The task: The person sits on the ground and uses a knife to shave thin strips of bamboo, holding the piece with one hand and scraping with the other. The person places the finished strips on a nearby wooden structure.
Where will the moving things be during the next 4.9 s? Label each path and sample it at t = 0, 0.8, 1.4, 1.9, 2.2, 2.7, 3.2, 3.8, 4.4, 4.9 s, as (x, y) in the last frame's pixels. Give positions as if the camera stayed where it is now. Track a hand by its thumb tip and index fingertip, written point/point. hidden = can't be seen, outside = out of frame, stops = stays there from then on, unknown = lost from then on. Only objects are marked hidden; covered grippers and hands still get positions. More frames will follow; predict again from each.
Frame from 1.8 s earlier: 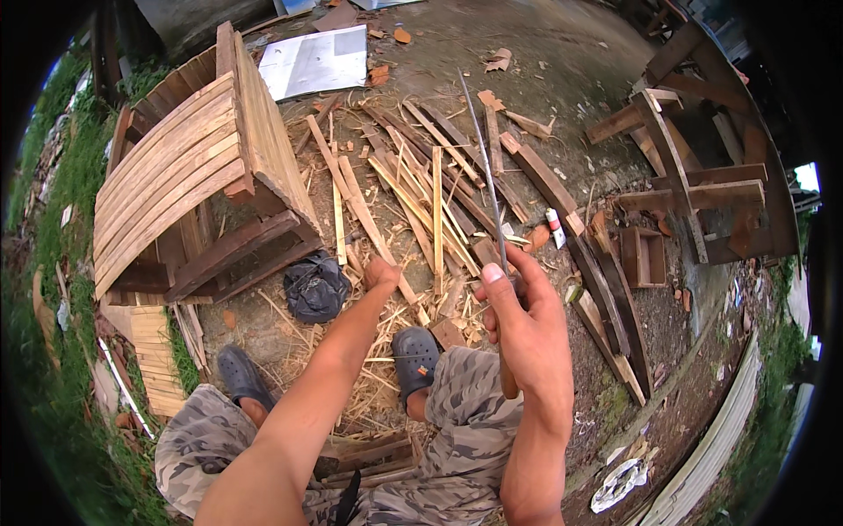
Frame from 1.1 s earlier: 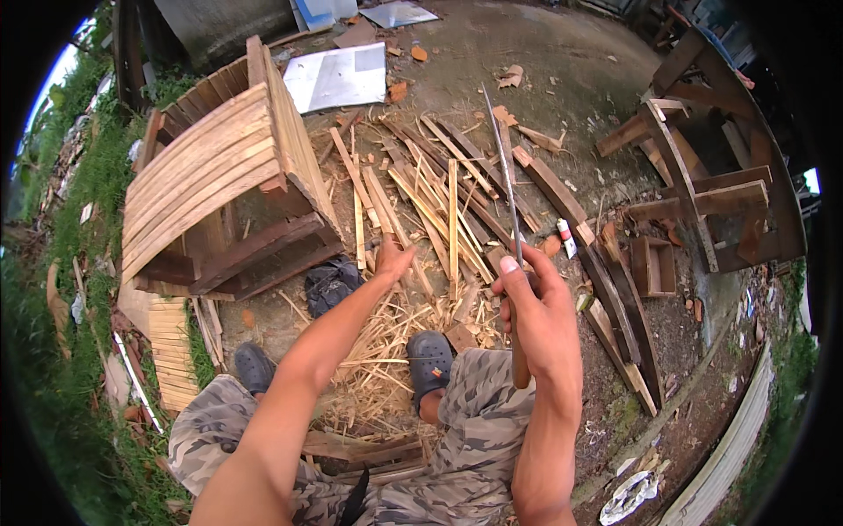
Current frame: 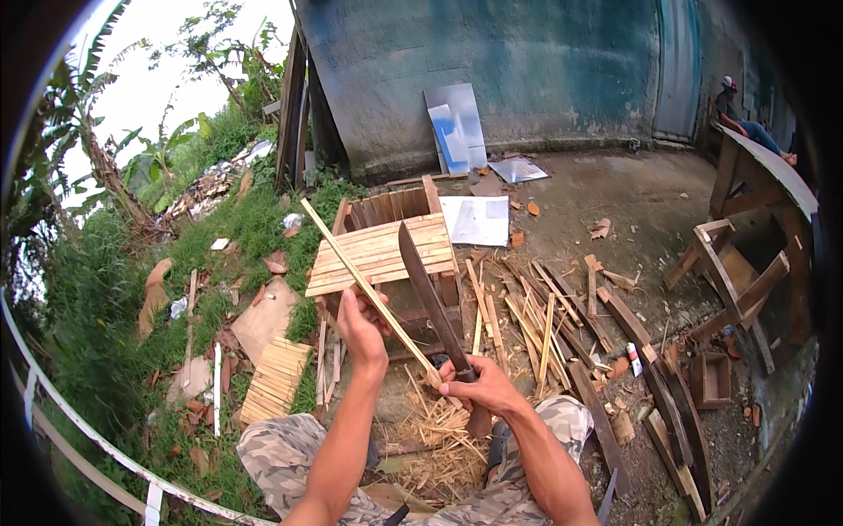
machete with wooden handle: (436, 316) (494, 300) (460, 326) (429, 360) (437, 363) (446, 460) (489, 425) (497, 424) (459, 439) (402, 448)
pale flat bamboo strip: (370, 293) (385, 298) (380, 323) (310, 383) (345, 408) (368, 428) (378, 425) (384, 433) stops
left hand: (344, 291)/(370, 280) (280, 273)/(286, 275) (266, 301)/(295, 294) (235, 337)/(273, 346) (298, 389)/(332, 395) (330, 412)/(354, 418) (353, 412)/(367, 419) (335, 410)/(368, 416) (335, 410)/(369, 423) (330, 413)/(360, 426)
right hand: (440, 390)/(445, 378) (493, 358)/(480, 349) (472, 364)/(457, 360) (432, 389)/(453, 396) (445, 391)/(465, 394) (454, 470)/(469, 476) (496, 443)/(505, 457) (502, 447)/(506, 461) (452, 449)/(465, 457) (415, 462)/(422, 467)

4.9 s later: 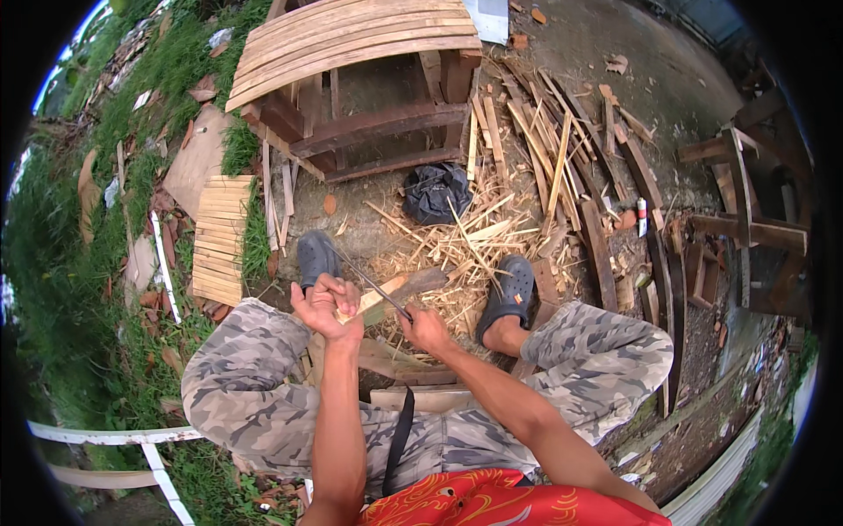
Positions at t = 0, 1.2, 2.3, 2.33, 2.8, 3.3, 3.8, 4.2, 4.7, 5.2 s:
machete with wooden handle: (385, 296) (415, 298) (396, 295) (387, 297) (374, 294) (409, 299) (396, 299) (428, 300) (412, 288) (416, 302)
left hand: (288, 283)/(335, 296) (306, 260)/(343, 286) (294, 270)/(326, 294) (295, 270)/(327, 294) (293, 272)/(325, 299) (290, 274)/(320, 299) (301, 266)/(333, 295) (305, 249)/(340, 276) (315, 251)/(351, 280) (300, 264)/(334, 291)
right hand: (403, 315)/(410, 319) (413, 317)/(420, 334) (405, 319)/(411, 324) (400, 317)/(408, 321) (405, 314)/(408, 318) (411, 321)/(416, 325) (406, 315)/(414, 325) (431, 330)/(437, 337) (418, 319)/(429, 325) (415, 319)/(421, 321)

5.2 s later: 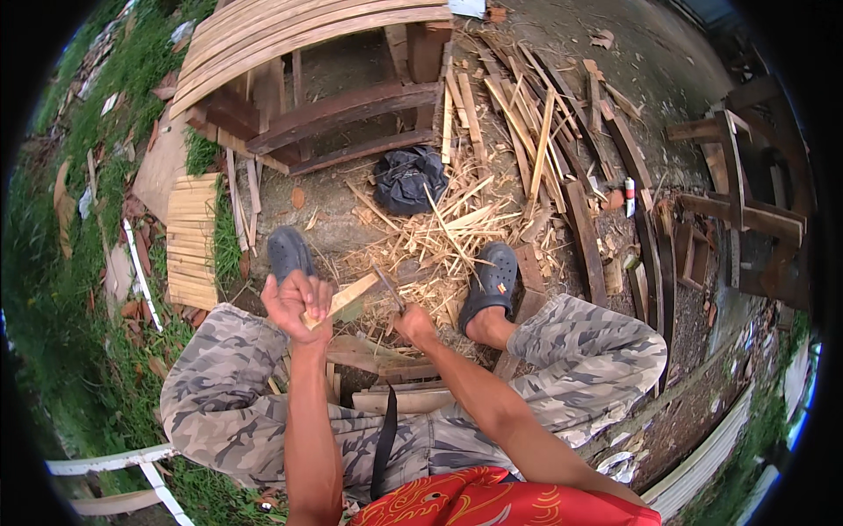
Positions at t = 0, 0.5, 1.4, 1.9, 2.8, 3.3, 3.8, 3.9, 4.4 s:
machete with wooden handle: (394, 295) (376, 279) (393, 293) (368, 269) (356, 299) (384, 295) (343, 298) (393, 296) (399, 295)
right hand: (394, 313)/(400, 314) (390, 308)/(396, 310) (395, 312)/(402, 317) (390, 310)/(393, 311) (388, 323)/(393, 318) (395, 323)/(400, 322) (392, 325)/(394, 321) (400, 321)/(404, 320) (407, 326)/(410, 323)

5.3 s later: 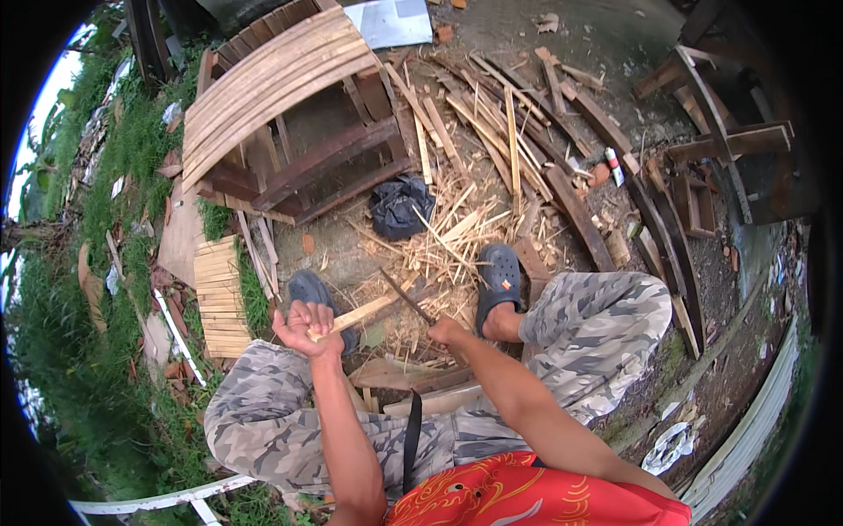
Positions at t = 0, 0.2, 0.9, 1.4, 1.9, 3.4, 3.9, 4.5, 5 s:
machete with wooden handle: (415, 305) (434, 287) (567, 120) (493, 101) (419, 97) (363, 160) (361, 260) (361, 326) (372, 328)
pale flat bamboo strip: (356, 316) (343, 310) (387, 266) (408, 284) (409, 313) (376, 328) (371, 329) stops
left hand: (271, 309)/(304, 324) (244, 321)/(276, 332) (242, 326)/(264, 332) (380, 260)/(374, 237) (361, 230)/(376, 235) (342, 341)/(346, 347) (340, 345)/(347, 348) (342, 350)/(355, 352) (332, 345)/(346, 347)
right hand: (428, 335)/(435, 343) (451, 310)/(461, 317) (511, 154)/(516, 137) (448, 177)/(447, 155) (405, 209)/(399, 187) (391, 223)/(399, 213) (402, 308)/(418, 298) (390, 363)/(400, 365) (392, 353)/(397, 351)

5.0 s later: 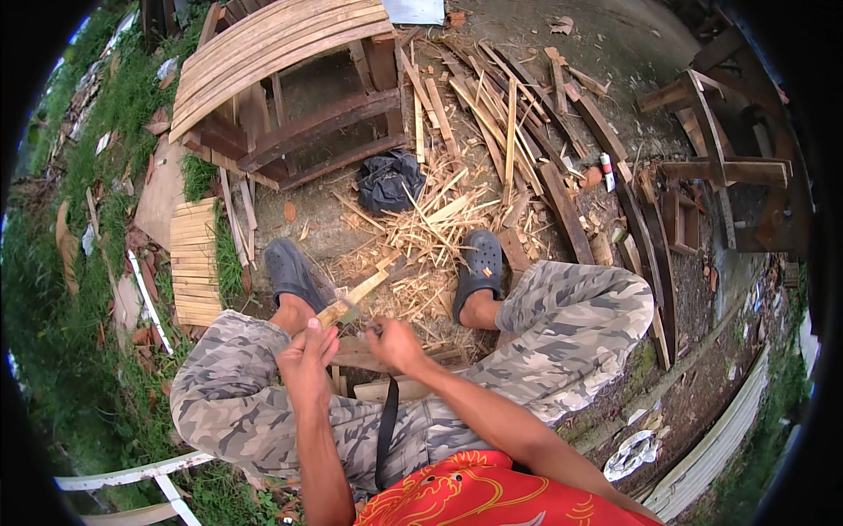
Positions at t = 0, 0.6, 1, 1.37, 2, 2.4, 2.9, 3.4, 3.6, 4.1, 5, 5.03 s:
machete with wooden handle: (349, 304) (360, 295) (334, 304) (340, 312) (361, 307) (409, 301) (407, 292) (418, 299) (415, 294) (341, 300) (388, 302) (398, 305)
left hand: (308, 318)/(322, 322) (317, 320)/(327, 322) (310, 319)/(319, 322) (294, 313)/(306, 320) (292, 309)/(306, 317) (301, 308)/(315, 315) (305, 317)/(316, 318) (304, 324)/(315, 332) (307, 324)/(316, 333) (312, 331)/(326, 335) (325, 319)/(337, 323) (322, 318)/(335, 324)
right hand: (367, 331)/(373, 330) (379, 322)/(387, 322) (377, 330)/(381, 325) (385, 328)/(392, 328) (405, 327)/(409, 320) (419, 327)/(427, 324) (420, 321)/(427, 319) (432, 322)/(439, 320) (428, 320)/(434, 324) (368, 333)/(376, 332) (412, 325)/(420, 325) (411, 327)/(419, 326)

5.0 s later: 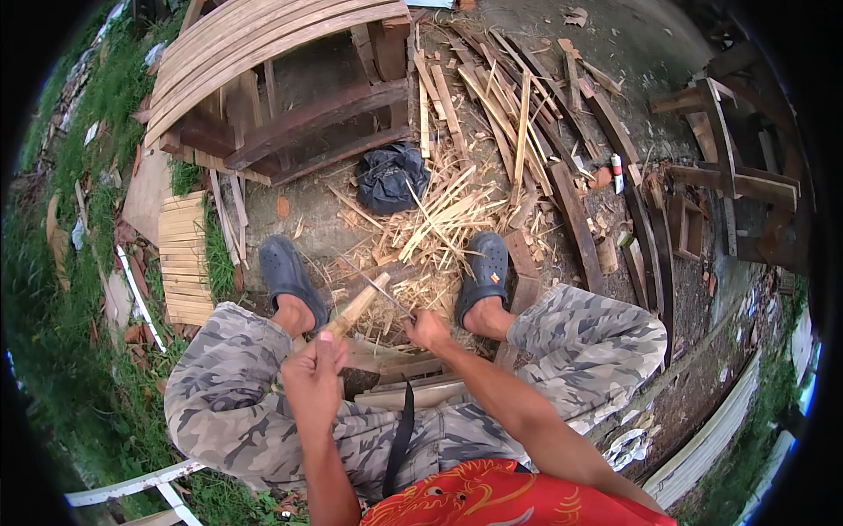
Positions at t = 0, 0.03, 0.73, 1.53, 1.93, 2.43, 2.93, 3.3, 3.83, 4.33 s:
machete with wooden handle: (387, 297) (398, 300) (426, 281) (341, 335) (346, 309) (350, 316) (373, 293) (390, 294) (414, 295) (416, 289)
pale flat bamboo strip: (353, 310) (352, 310) (354, 319) (366, 324) (365, 321) (363, 316) (349, 309) (361, 312) (360, 309) (353, 316)
left hand: (327, 333)/(339, 334) (324, 333)/(337, 335) (324, 347)/(323, 335) (344, 358)/(337, 349) (340, 360)/(333, 351) (335, 354)/(328, 346) (311, 351)/(309, 345) (330, 352)/(326, 341) (323, 351)/(319, 342) (319, 354)/(313, 345)
right hand: (412, 322)/(420, 321) (411, 324)/(419, 322) (437, 302)/(442, 296) (379, 364)/(382, 359) (378, 348)/(380, 343) (383, 335)/(386, 334) (394, 315)/(403, 318) (406, 317)/(412, 314) (418, 321)/(427, 321) (428, 311)/(436, 309)

